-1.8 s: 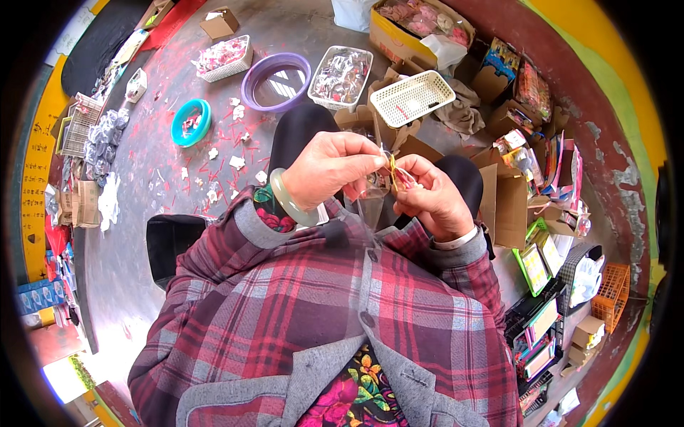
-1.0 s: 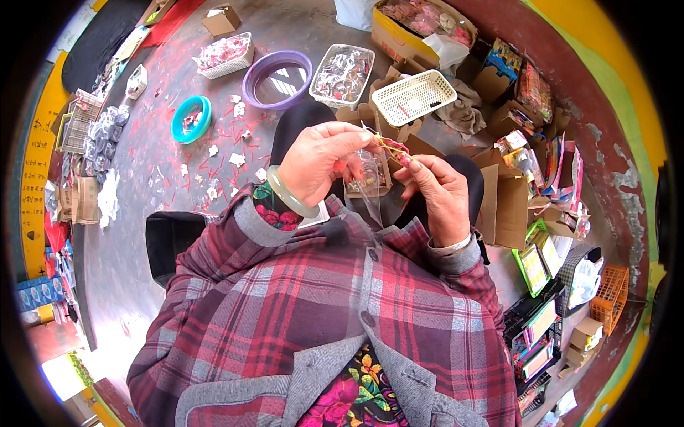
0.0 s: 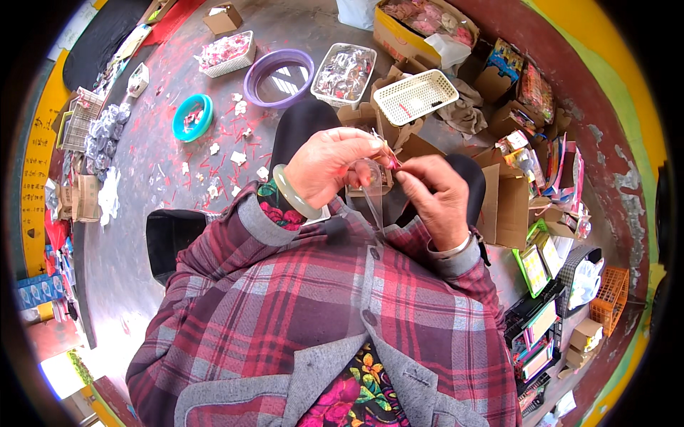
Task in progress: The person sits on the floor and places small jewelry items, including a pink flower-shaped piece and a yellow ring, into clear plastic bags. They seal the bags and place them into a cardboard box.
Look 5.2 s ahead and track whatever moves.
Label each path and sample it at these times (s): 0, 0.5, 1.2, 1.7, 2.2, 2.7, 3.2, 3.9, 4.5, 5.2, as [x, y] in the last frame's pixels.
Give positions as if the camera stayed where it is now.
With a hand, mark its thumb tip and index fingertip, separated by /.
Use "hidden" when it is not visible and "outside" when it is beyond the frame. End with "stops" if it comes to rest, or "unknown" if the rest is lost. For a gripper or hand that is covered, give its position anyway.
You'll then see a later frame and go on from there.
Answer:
pink and yellow flower charm: [390, 157] [405, 175] [405, 175] [398, 168] [403, 173] [399, 178] [393, 184] [406, 170] [400, 179] [380, 157]
small clear plastic bag: [373, 197] [387, 212] [379, 213] [373, 218] [385, 225] [384, 225] [382, 212] [374, 214] [376, 226] [373, 211]
left hand: [371, 142]/[383, 147] [388, 170]/[397, 161] [383, 159]/[393, 159] [383, 156]/[397, 161] [390, 169]/[402, 169] [392, 174]/[398, 174] [393, 172]/[398, 168] [391, 182]/[402, 173] [404, 203]/[417, 176] [374, 140]/[390, 151]
right hand: [400, 180]/[405, 169] [412, 169]/[405, 162] [422, 172]/[413, 165] [418, 174]/[418, 161] [419, 171]/[418, 155] [409, 184]/[404, 151] [405, 181]/[402, 179] [421, 166]/[417, 163] [423, 163]/[419, 159] [399, 159]/[370, 169]

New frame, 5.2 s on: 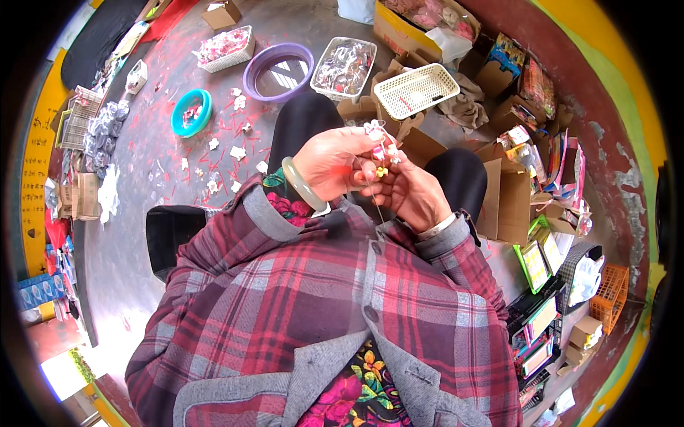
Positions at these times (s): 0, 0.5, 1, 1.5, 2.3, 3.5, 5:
pink and yellow flower charm: [382, 151] [378, 143] [399, 165] [420, 157] [429, 165] [432, 180] [416, 161]
small clear plastic bag: [374, 205] [372, 191] [386, 212] [392, 176] [379, 162] [377, 171] [393, 190]
red adhesive backing strip: hidden hidden hidden [396, 139] [385, 136] [383, 149] [402, 162]
left hand: [376, 133]/[391, 144] [375, 137]/[388, 143] [400, 171]/[410, 170] [366, 139]/[386, 145] [373, 144]/[381, 146] [375, 162]/[382, 154] [389, 165]/[394, 163]
right hand: [401, 153]/[372, 163] [406, 166]/[398, 154] [395, 181]/[392, 147] [428, 158]/[421, 155] [436, 160]/[428, 160] [440, 176]/[428, 173] [428, 155]/[421, 146]

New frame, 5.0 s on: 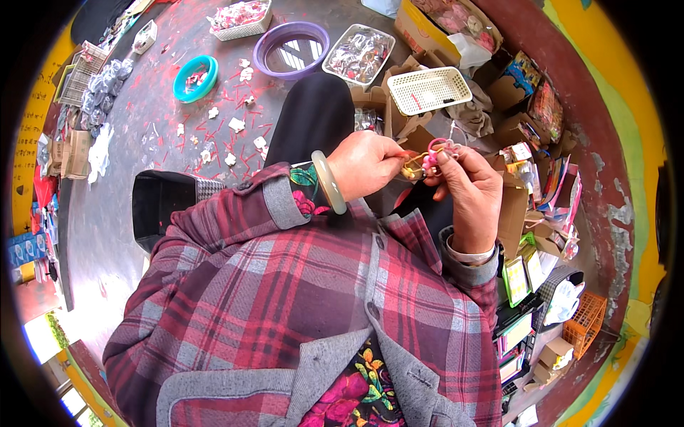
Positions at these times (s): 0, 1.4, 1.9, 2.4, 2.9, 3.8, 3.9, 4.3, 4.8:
pink and yellow flower charm: [430, 160] [404, 172] [413, 178] [437, 162] [412, 176] [406, 168] [414, 158] [408, 161] [414, 166]
small clear plastic bag: [398, 185] [403, 176] [412, 171] [443, 155] [429, 157] [426, 150] [434, 150] [424, 150] [432, 151]
red adhesive backing strip: [411, 158] [417, 150] [415, 145] [452, 136] [451, 134] [447, 121] [459, 123] [443, 137] [454, 133]
left hand: [398, 159]/[403, 158] [404, 150]/[415, 156] [403, 147]/[417, 154] [391, 115]/[407, 134] [400, 119]/[417, 142] [405, 146]/[412, 150] [408, 161]/[411, 162] stops
right hand: [443, 156]/[437, 146] [435, 168]/[445, 151] [433, 166]/[428, 166] [467, 166]/[465, 164] [463, 155]/[450, 156] [434, 161]/[427, 160] [441, 158]/[434, 157] [418, 164]/[416, 162] [422, 166]/[420, 160]

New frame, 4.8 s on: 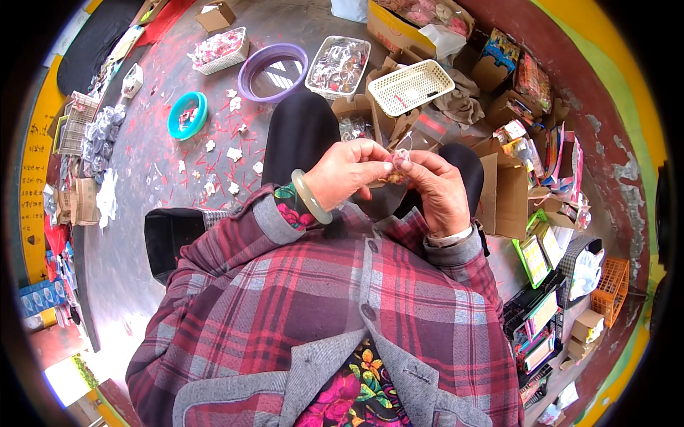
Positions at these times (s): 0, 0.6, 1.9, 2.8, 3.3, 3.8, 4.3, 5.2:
pink and yellow flower charm: [398, 165] [391, 167] [393, 163] [396, 160] [389, 150] [384, 159] [395, 164] [382, 176]
small clear plastic bag: [413, 147] [394, 144] [392, 148] [404, 142] [407, 150] [404, 154] [412, 144] [393, 156]
red adhesive backing strip: [431, 125] [395, 112] [392, 112] [415, 112] [438, 152] [433, 156] [431, 123] [400, 128]
left hand: [389, 166]/[393, 163] [385, 157]/[390, 158] [379, 152]/[386, 153] [391, 164]/[390, 160] [385, 152]/[387, 148] [380, 159]/[382, 154] [392, 177]/[391, 167] [376, 147]/[387, 148]
right hand: [405, 164]/[403, 159] [408, 160]/[407, 156] [412, 159]/[409, 158] [412, 158]/[407, 158] [398, 169]/[390, 164] [401, 174]/[392, 162] [410, 161]/[401, 156] [398, 170]/[391, 167]

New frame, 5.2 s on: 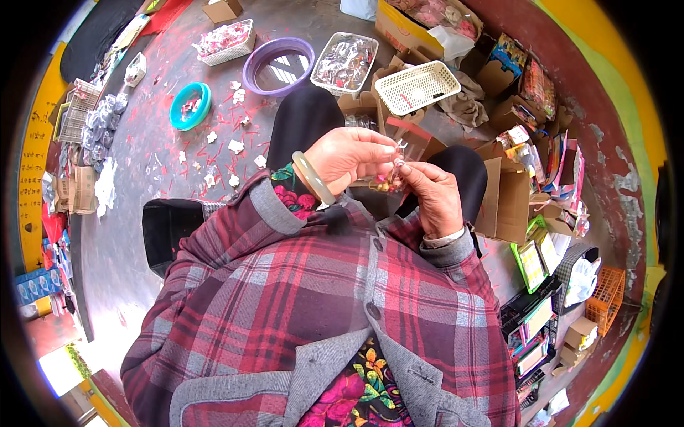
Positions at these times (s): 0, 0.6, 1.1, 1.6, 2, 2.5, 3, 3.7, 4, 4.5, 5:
pink and yellow flower charm: [389, 175] [386, 177] [379, 178] hidden hidden hidden [386, 194] [393, 186] stops
small clear plastic bag: [401, 155] [393, 156] [390, 156] [399, 187] [397, 195] [399, 193] [402, 180] [403, 167] stops
red adhesive backing strip: [409, 127] [398, 128] [397, 132] [405, 155] [408, 160] [411, 167] [441, 165] [495, 275] hidden hidden hidden
left hand: [385, 145]/[394, 147] [380, 136]/[394, 138] [381, 135]/[395, 137] [402, 168]/[412, 167] [401, 173]/[408, 169] [404, 174]/[413, 166] [397, 159]/[410, 165] [385, 151]/[403, 156] [383, 151]/[401, 155] [384, 153]/[402, 157] [387, 155]/[403, 159]
right hand: [405, 169]/[397, 166] [407, 168]/[397, 168] [427, 161]/[426, 155] [413, 164]/[415, 155] [412, 172]/[413, 161] [420, 170]/[421, 167] [463, 166]/[462, 161] [506, 273]/[505, 272] [486, 275]/[487, 272] [480, 277]/[488, 271] [478, 282]/[495, 275]

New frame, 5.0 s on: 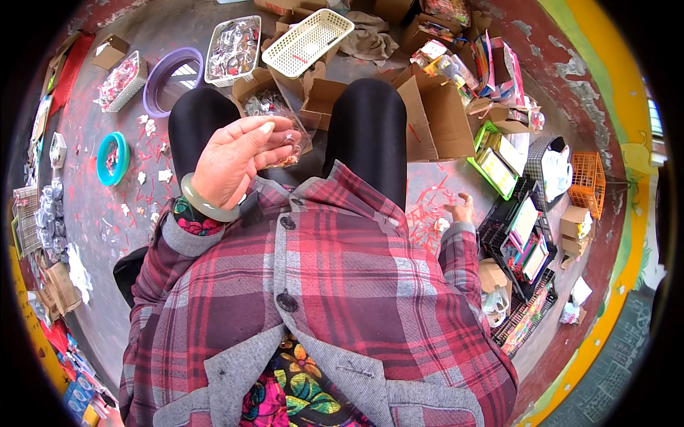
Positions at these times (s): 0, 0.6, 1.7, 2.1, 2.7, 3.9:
small clear plastic bag: [292, 130] [294, 133] [302, 136] [306, 144] [305, 147] [302, 136]
left hand: [263, 125]/[285, 121] [268, 129]/[290, 125] [273, 128]/[296, 124] [285, 130]/[304, 126] [278, 129]/[302, 124] [277, 124]/[292, 124]
right hand: [446, 208]/[461, 195] [460, 191]/[462, 189] [357, 143]/[350, 106] [318, 129]/[313, 123] [326, 135]/[312, 122] [340, 128]/[325, 127]

